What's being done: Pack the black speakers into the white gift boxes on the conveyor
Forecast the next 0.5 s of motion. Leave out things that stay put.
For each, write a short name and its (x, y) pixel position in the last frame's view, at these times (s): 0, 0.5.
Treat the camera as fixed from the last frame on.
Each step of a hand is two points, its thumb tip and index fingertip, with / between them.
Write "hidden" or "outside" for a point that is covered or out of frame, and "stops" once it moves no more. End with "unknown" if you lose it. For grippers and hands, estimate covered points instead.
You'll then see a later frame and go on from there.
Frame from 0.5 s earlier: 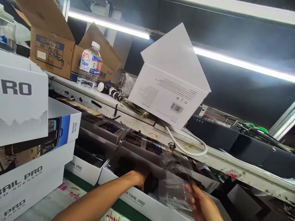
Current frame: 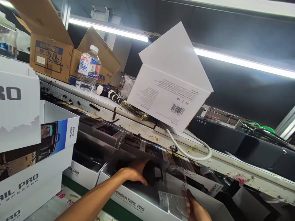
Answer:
clear plastic insert: (174, 192) (161, 180)
right hand: (187, 190)/(185, 193) (164, 176)/(164, 183)

